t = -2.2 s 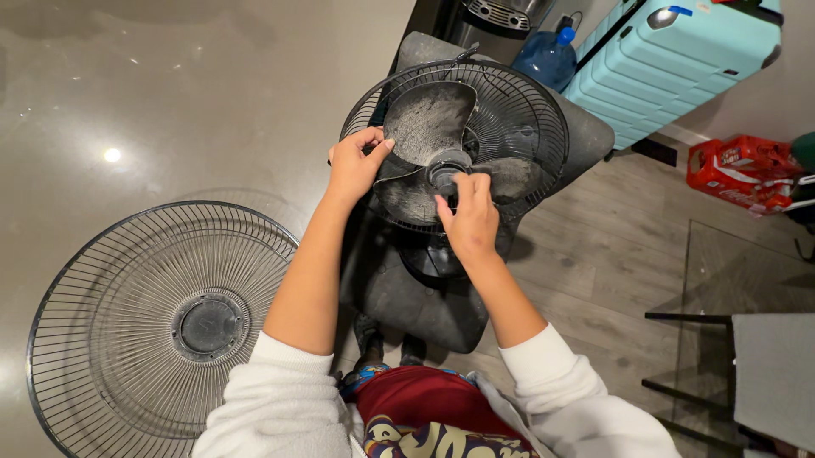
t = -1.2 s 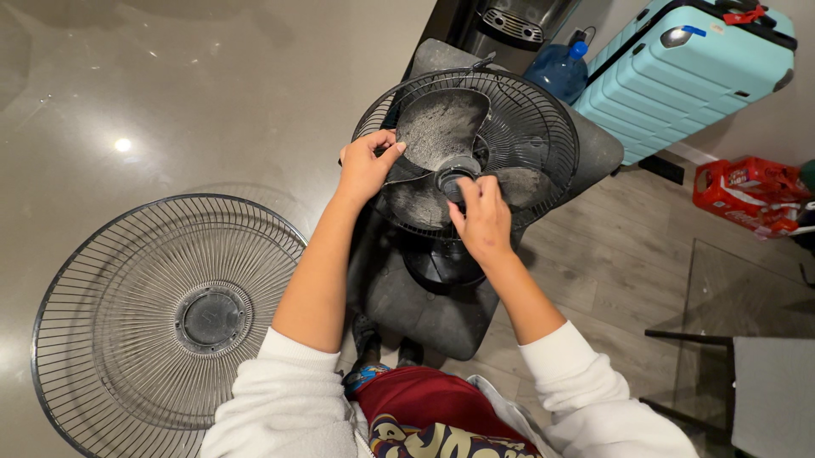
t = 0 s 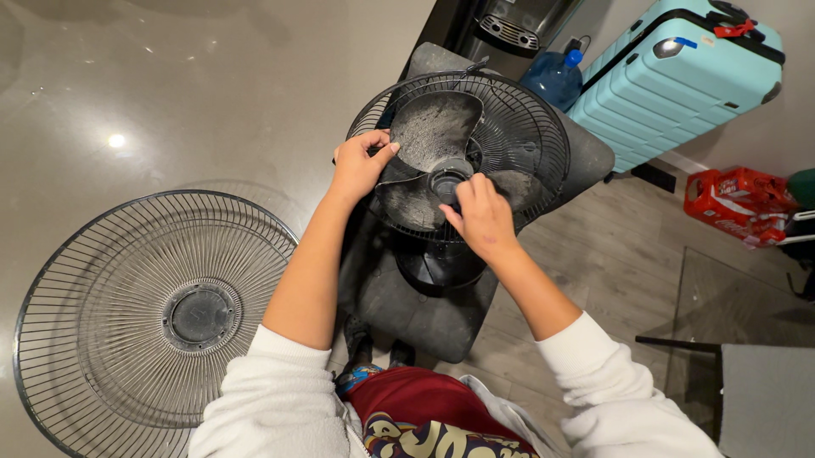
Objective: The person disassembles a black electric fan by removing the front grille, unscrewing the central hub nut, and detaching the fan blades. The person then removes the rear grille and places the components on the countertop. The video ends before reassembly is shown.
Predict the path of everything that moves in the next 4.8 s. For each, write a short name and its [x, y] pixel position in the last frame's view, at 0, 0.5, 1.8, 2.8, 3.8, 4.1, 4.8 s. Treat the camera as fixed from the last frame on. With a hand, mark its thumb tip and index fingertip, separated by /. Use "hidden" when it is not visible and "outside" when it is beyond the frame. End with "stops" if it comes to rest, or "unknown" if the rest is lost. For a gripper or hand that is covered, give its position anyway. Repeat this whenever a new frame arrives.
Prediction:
right hand: [445, 210]/[457, 192] [438, 207]/[451, 192] [447, 210]/[438, 188] [441, 208]/[433, 193] [440, 208]/[449, 197] stops

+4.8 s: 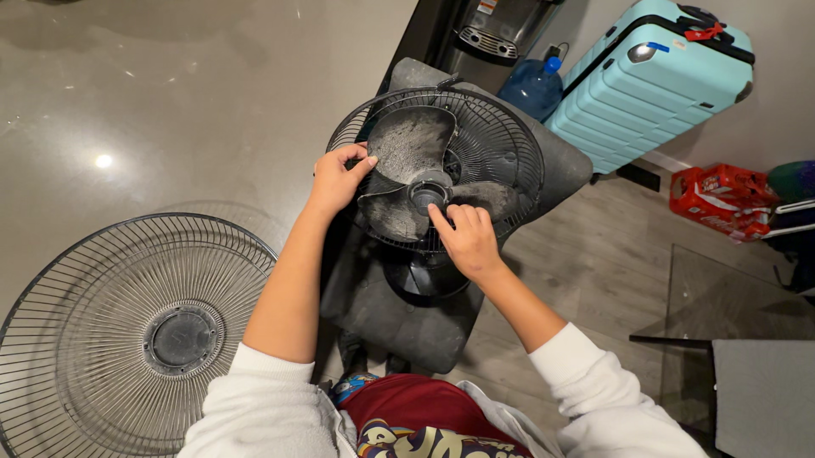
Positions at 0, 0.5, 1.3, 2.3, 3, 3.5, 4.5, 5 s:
round dark hub nut: [428, 198] [427, 196] [437, 214] [267, 185] [243, 194] stops
dusty three-blade fan propeller: [429, 182] [430, 182] [430, 187] [438, 171] [439, 159] [421, 182] [420, 189] [423, 194]
left hand: [374, 161]/[367, 162] [377, 163]/[369, 164] [378, 163]/[371, 161] [394, 142]/[389, 140] [384, 159]/[384, 152] [367, 157]/[361, 158] [416, 209]/[393, 194] [419, 207]/[401, 191]
right hand: [442, 227]/[430, 205] [431, 218]/[423, 200] [431, 221]/[435, 193] [284, 191]/[275, 173] [354, 166]/[349, 143] [464, 205]/[483, 180] [419, 206]/[444, 190] [427, 210]/[447, 196]

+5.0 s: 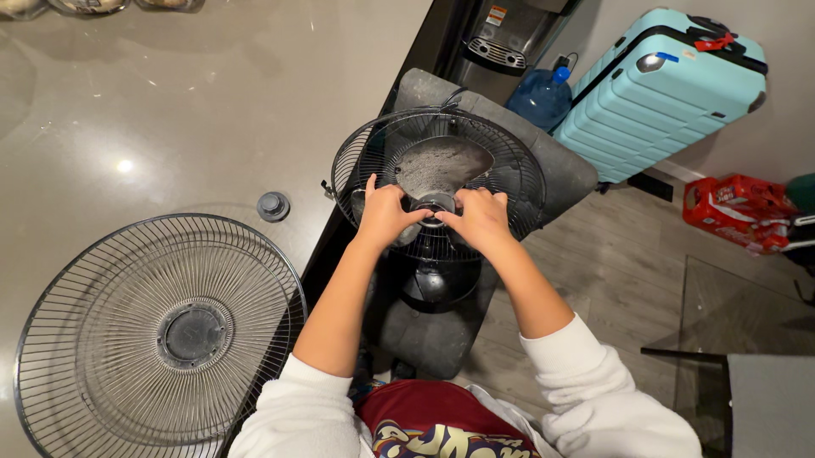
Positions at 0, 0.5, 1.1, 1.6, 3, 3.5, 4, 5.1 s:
dusty three-blade fan propeller: [433, 204] [430, 211] [420, 218] [392, 227] [166, 296] [156, 300] [155, 298] [161, 312]
left hand: [430, 216]/[412, 201] [423, 220]/[396, 214] [412, 227]/[385, 225] [386, 233]/[375, 226] [159, 300]/[154, 319] [146, 304]/[132, 321] [144, 301]/[127, 318] [404, 181]/[406, 176]
right hand: [437, 219]/[456, 205] [469, 192]/[465, 179] [463, 185]/[453, 168] [460, 185]/[447, 167] [444, 181]/[438, 153] [439, 190]/[437, 162] [428, 188]/[429, 173] [431, 190]/[431, 177]

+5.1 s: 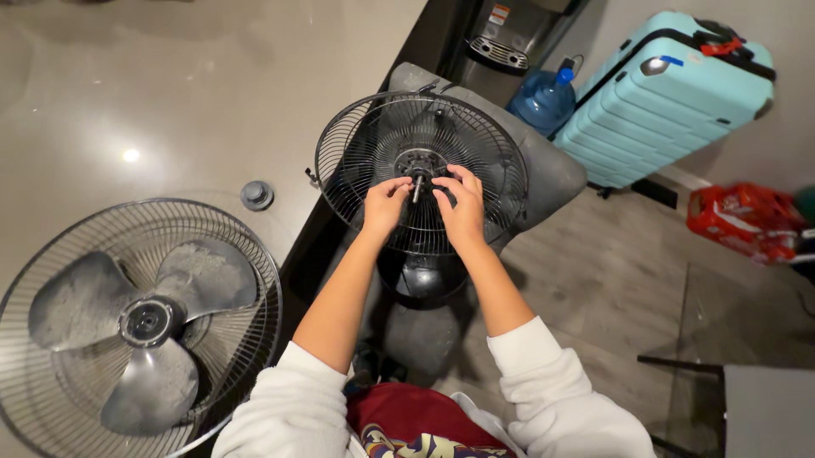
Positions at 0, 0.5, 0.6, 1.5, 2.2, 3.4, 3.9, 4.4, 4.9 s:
left hand: [407, 183]/[409, 177] [418, 183]/[420, 185] [420, 182]/[421, 183] [422, 197]/[406, 183] [421, 188]/[417, 195] [422, 194]/[414, 195] [420, 193]/[412, 192] [422, 196]/[413, 193] [417, 190]/[413, 198]
right hand: [435, 194]/[435, 181] [428, 192]/[429, 182] [429, 191]/[431, 184] [445, 186]/[441, 186] [430, 177]/[430, 177] [426, 182]/[424, 178] [429, 182]/[431, 183] [441, 171]/[437, 173] [425, 196]/[421, 198]

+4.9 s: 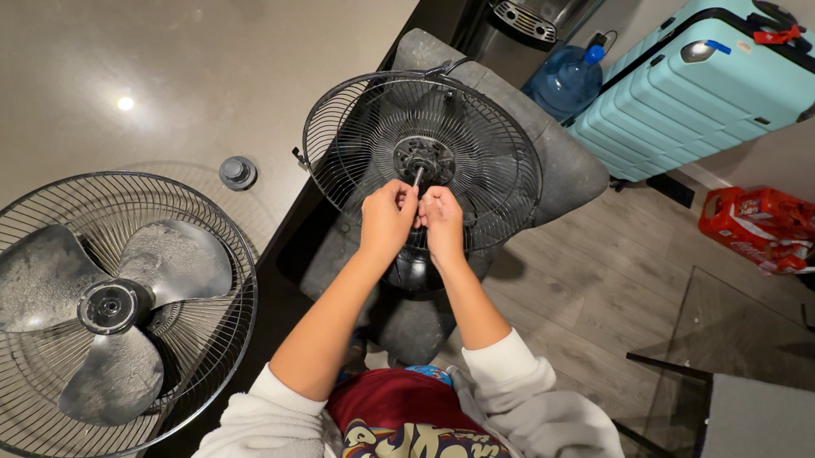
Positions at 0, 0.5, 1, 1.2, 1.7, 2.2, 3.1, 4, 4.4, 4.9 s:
left hand: [416, 190]/[411, 198] [426, 185]/[420, 173] [422, 165]/[416, 168] [406, 160]/[403, 167] [396, 192]/[398, 193] [368, 262]/[369, 263] [353, 273]/[350, 263] [413, 205]/[417, 194] stops
right hand: [425, 195]/[421, 197] [451, 184]/[448, 185] [435, 187]/[431, 186] [435, 186]/[432, 186] [423, 198]/[419, 190] [412, 269]/[408, 265] [417, 262]/[416, 255] [420, 198]/[424, 195] [426, 200]/[427, 191] [431, 195]/[428, 190]

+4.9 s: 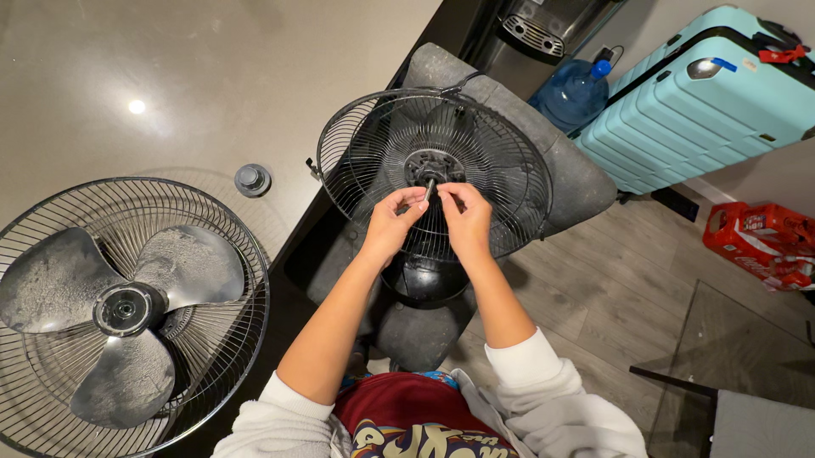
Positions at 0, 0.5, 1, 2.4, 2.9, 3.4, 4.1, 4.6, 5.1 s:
black fan body with rear grille: [434, 170] [428, 171] [427, 167] [429, 168] [427, 168] [429, 169] [424, 168] [424, 171] [418, 168]
left hand: [426, 205]/[426, 190] [423, 190]/[421, 184] [437, 192]/[432, 184] [406, 214]/[396, 192] [420, 204]/[412, 200] [420, 202]/[414, 198] [421, 193]/[408, 203] [443, 198]/[418, 168] [437, 181]/[422, 164]
right hand: [442, 193]/[440, 187] [440, 209]/[437, 195] [440, 202]/[435, 193] [434, 194]/[438, 191] [439, 184]/[442, 186] [418, 226]/[420, 229] [413, 287]/[400, 269] [514, 197]/[527, 186] [529, 185]/[528, 160]

